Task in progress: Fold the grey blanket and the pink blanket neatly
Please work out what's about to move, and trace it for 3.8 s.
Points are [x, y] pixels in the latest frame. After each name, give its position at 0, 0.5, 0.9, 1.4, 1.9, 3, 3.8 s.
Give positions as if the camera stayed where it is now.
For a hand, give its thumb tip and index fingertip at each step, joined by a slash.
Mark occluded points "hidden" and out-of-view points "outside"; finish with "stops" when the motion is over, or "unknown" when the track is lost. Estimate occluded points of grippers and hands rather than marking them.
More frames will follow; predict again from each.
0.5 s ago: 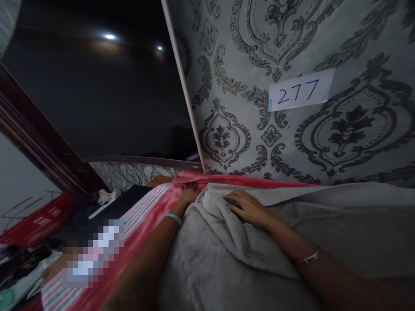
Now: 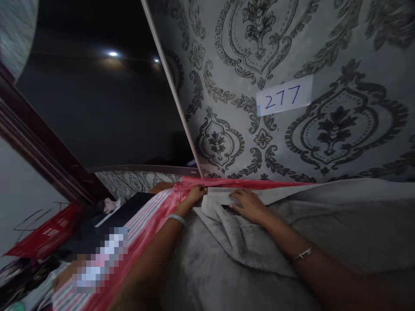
grey blanket: [279, 251] [279, 252] [281, 248] [281, 252] [284, 255] [271, 240] [272, 238]
left hand: [209, 190]/[209, 190] [208, 193]/[211, 189] [223, 193]/[225, 181] [218, 191]/[218, 185] [195, 186]/[212, 203] [216, 179]/[218, 176] [208, 183]/[211, 180]
right hand: [229, 205]/[227, 197] [244, 197]/[239, 191] [256, 179]/[255, 180] [240, 202]/[236, 197] [236, 229]/[224, 216] [251, 169]/[249, 166] [241, 161]/[242, 163]

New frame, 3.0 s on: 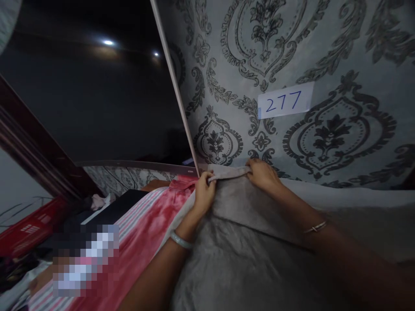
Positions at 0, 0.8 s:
left hand: [213, 179]/[216, 176] [204, 182]/[207, 180]
right hand: [248, 171]/[246, 168] [238, 162]/[240, 164]

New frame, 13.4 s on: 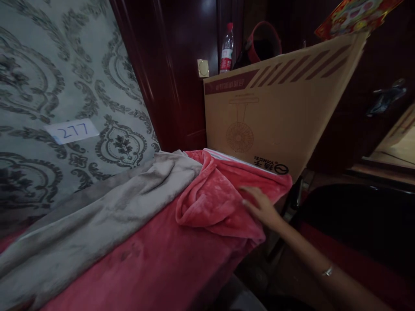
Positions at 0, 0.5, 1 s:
grey blanket: [104, 220] [104, 220] [98, 212]
pink blanket: [175, 246] [206, 223] [207, 214]
right hand: [244, 202]/[241, 189] [296, 181]/[300, 164] [219, 188]/[215, 179]

